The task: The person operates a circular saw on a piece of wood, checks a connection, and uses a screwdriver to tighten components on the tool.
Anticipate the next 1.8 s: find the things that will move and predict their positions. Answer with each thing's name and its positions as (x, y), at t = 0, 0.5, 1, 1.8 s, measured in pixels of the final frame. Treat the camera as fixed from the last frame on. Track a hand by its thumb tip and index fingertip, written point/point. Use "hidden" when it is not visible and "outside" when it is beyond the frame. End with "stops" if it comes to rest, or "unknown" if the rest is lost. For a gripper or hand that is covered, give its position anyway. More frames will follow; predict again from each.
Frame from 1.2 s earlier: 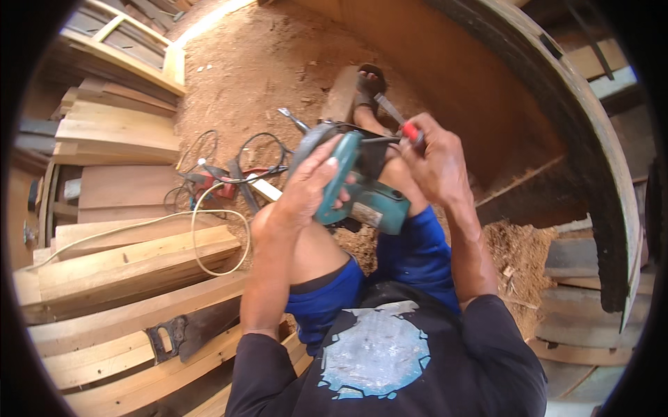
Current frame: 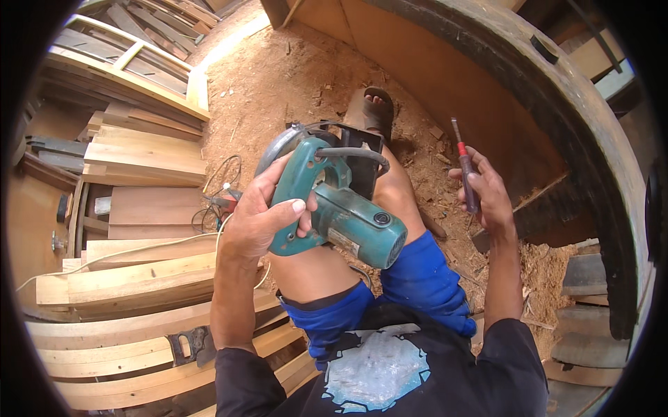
teal circular saw: (332, 198) (366, 200) (369, 196) (366, 193)
screwdriver with red and dark handle: (466, 167) (433, 210) (428, 208) (421, 199)
left hand: (305, 207)/(310, 155) (359, 203)/(360, 154) (361, 189)/(367, 149) (360, 166)/(368, 146)
right hand: (469, 176)/(463, 154) (455, 233)/(447, 207) (447, 227)/(440, 207) (434, 221)/(433, 188)

